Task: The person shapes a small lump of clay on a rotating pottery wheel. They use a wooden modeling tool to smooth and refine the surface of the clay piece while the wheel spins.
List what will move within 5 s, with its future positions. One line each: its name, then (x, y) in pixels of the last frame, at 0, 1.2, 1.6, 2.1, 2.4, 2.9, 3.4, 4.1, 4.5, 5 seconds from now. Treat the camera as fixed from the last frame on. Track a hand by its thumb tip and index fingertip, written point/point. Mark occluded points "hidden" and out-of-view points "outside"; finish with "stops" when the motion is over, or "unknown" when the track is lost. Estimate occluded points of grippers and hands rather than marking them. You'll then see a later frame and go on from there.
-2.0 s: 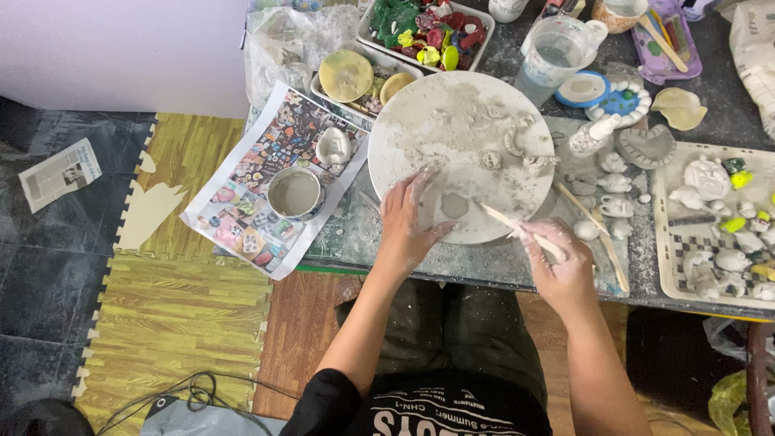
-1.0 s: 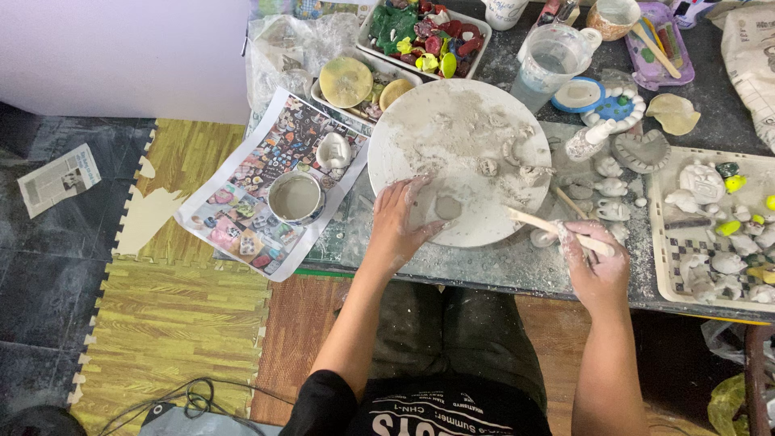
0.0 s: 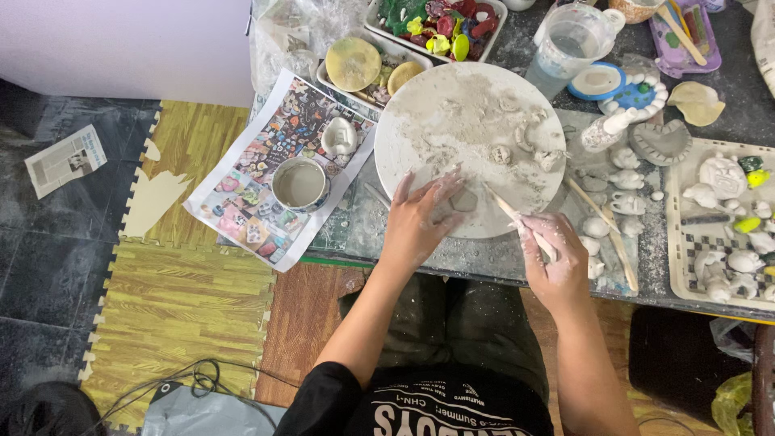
wooden modeling tool: (522, 222) (500, 221) (508, 221) (514, 213) (512, 204) (532, 212) (529, 214) (535, 217) (529, 216) (522, 212)
small round gray clay piece: (463, 200) (457, 195) (458, 197) (456, 198) (460, 199) (461, 200) (470, 198) (479, 200) (474, 200) (469, 198)
left hand: (464, 222)/(457, 179) (462, 212)/(451, 172) (456, 214)/(447, 176) (454, 211)/(444, 171) (457, 222)/(447, 175) (462, 219)/(450, 184) (460, 213)/(454, 183) (478, 219)/(474, 179) (471, 215)/(453, 182) (470, 218)/(457, 185)
right hand: (523, 233)/(524, 226) (507, 231)/(506, 222) (513, 232)/(512, 223) (515, 222)/(510, 212) (517, 215)/(510, 204) (534, 220)/(532, 208) (531, 227)/(528, 217) (542, 229)/(541, 218) (538, 227)/(536, 217) (529, 224)/(528, 214)

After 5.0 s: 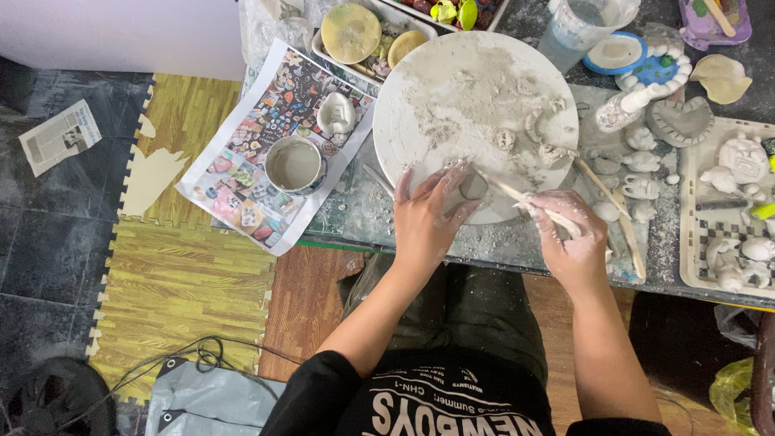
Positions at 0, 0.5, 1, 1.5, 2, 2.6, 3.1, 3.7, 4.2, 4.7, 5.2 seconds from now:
wooden modeling tool: (528, 201) (528, 203) (625, 191) (692, 203) (594, 209) (560, 210) (551, 216) (535, 213) (598, 198) (586, 214) (570, 243)
left hand: (473, 207)/(460, 172) (471, 203)/(465, 164) (471, 206)/(457, 165) (472, 199)/(462, 159) (478, 198)/(461, 161) (478, 203)/(470, 168) (462, 200)/(453, 163) (451, 188)/(457, 165) (451, 205)/(456, 163) (436, 200)/(438, 151) (473, 194)/(458, 149)
right hand: (535, 213)/(535, 203) (535, 211)/(532, 205) (631, 206)/(630, 203) (689, 234)/(690, 219) (590, 197)/(553, 211) (531, 198)/(532, 188) (530, 207)/(534, 197) (516, 206)/(515, 203) (593, 190)/(585, 188) (597, 219)/(580, 201) (577, 231)/(567, 234)

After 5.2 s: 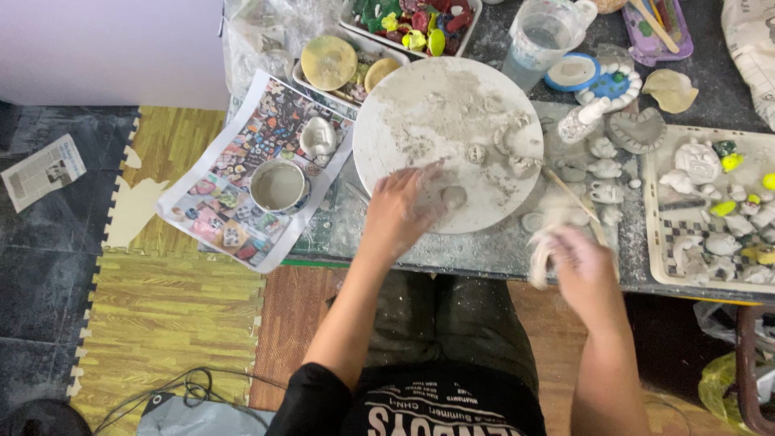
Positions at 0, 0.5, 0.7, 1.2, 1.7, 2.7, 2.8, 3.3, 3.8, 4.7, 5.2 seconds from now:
wooden modeling tool: (544, 248) (541, 220) (559, 194) (547, 192) (533, 206) (514, 189) (510, 199) (494, 199) (485, 199) (487, 203) (511, 203)
small round gray clay piece: (453, 196) (463, 194) (457, 193) (460, 190) (452, 185) (437, 191) (442, 193) (448, 191) (444, 188) stops
left hand: (451, 206)/(435, 164) (457, 216)/(449, 178) (450, 213)/(443, 175) (461, 209)/(443, 163) (464, 199)/(444, 160) (439, 218)/(425, 175) (442, 218)/(429, 178) (452, 208)/(441, 175) (449, 206)/(435, 169) (443, 200)/(431, 174) (454, 209)/(434, 160)
right hand: (549, 236)/(540, 240) (540, 217)/(548, 211) (558, 205)/(559, 201) (543, 198)/(542, 188) (524, 212)/(528, 200) (516, 199)/(518, 186) (516, 208)/(521, 197) (493, 208)/(496, 198) (490, 207)/(493, 201) (485, 205)/(488, 198) (509, 207)/(513, 200)

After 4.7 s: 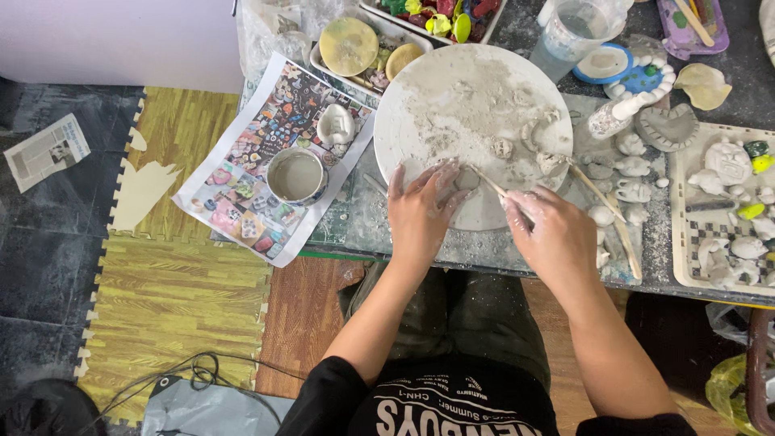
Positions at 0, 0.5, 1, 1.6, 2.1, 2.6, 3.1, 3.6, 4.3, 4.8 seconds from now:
wooden modeling tool: (511, 201) (536, 201) (566, 212) (534, 213) (544, 211) (571, 211) (580, 201) (577, 199) (557, 205) (555, 204)
small round gray clay piece: (466, 179) (466, 180) (473, 193) (475, 196) (486, 195) (499, 195) (500, 193) (499, 195) (497, 196) (511, 191)
left hand: (463, 196)/(452, 169) (475, 206)/(456, 155) (479, 220)/(475, 168) (475, 218)/(482, 172) (477, 223)/(475, 173) (484, 233)/(486, 186) (485, 234)/(488, 191) (480, 235)/(486, 191) (480, 240)/(482, 190) (478, 234)/(471, 181)
right hand: (508, 203)/(512, 196) (534, 205)/(538, 198) (560, 211)/(561, 208) (525, 205)/(522, 207) (535, 202)/(532, 200) (566, 201)/(564, 208) (567, 189)/(564, 199) (562, 194)/(563, 198) (551, 197)/(551, 201) (543, 197)/(545, 198)

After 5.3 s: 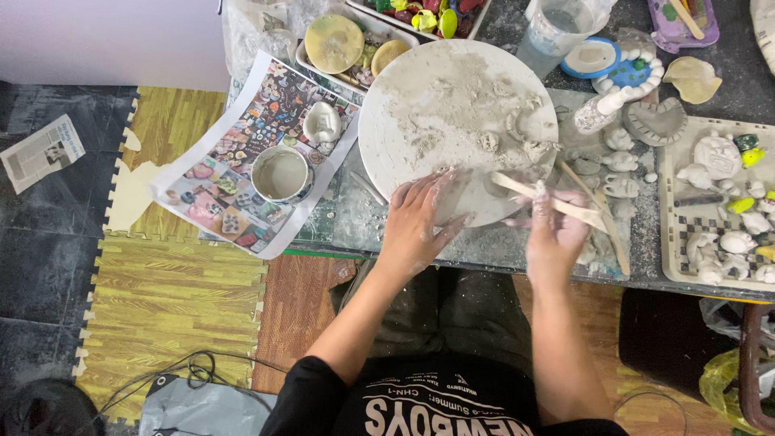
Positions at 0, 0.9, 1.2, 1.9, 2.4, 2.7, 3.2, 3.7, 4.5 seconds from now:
wooden modeling tool: (550, 202) (558, 203) (537, 208) (520, 213) (519, 218) (520, 216) (525, 226) (523, 227) (529, 231)
small round gray clay piece: (498, 183) (464, 186) (466, 189) (465, 188) (461, 187) (464, 187) (466, 189) stops
left hand: (465, 222)/(448, 170) (474, 204)/(462, 150) (478, 201)/(465, 154) (477, 204)/(458, 152) (468, 202)/(453, 160) (467, 205)/(458, 165) (464, 206)/(454, 164) stops
right hand: (542, 190)/(541, 192) (555, 197)/(557, 195) (521, 203)/(526, 197) (507, 206)/(513, 202) (507, 211)/(515, 205) (507, 212)/(515, 203) (509, 214)/(516, 210) (509, 218)/(516, 212) (513, 220)/(518, 214)

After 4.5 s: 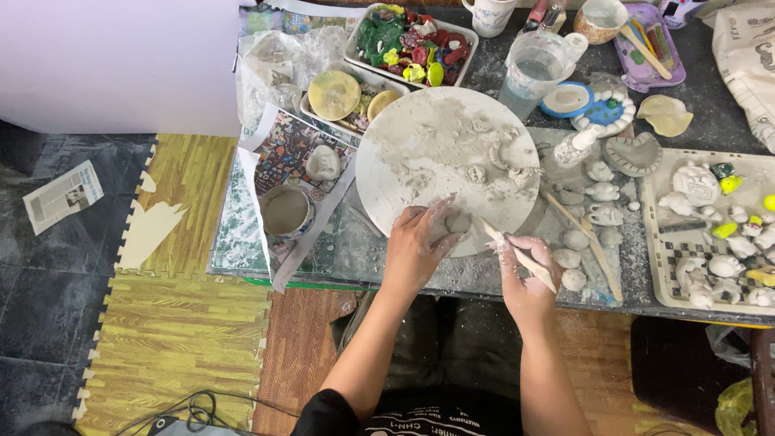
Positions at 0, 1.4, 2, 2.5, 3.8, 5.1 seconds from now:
wooden modeling tool: (519, 256) (515, 241) (522, 237) (521, 234) (536, 230) (526, 226)
left hand: (458, 238)/(447, 200) (442, 248)/(441, 207) (445, 248)/(446, 211) (445, 250)/(443, 210) (467, 235)/(458, 180) (463, 233)/(451, 180)
right hand: (504, 246)/(508, 240) (511, 236)/(505, 237) (519, 231)/(514, 233) (514, 227)/(510, 228) (523, 219)/(521, 222) (522, 217)/(517, 222)

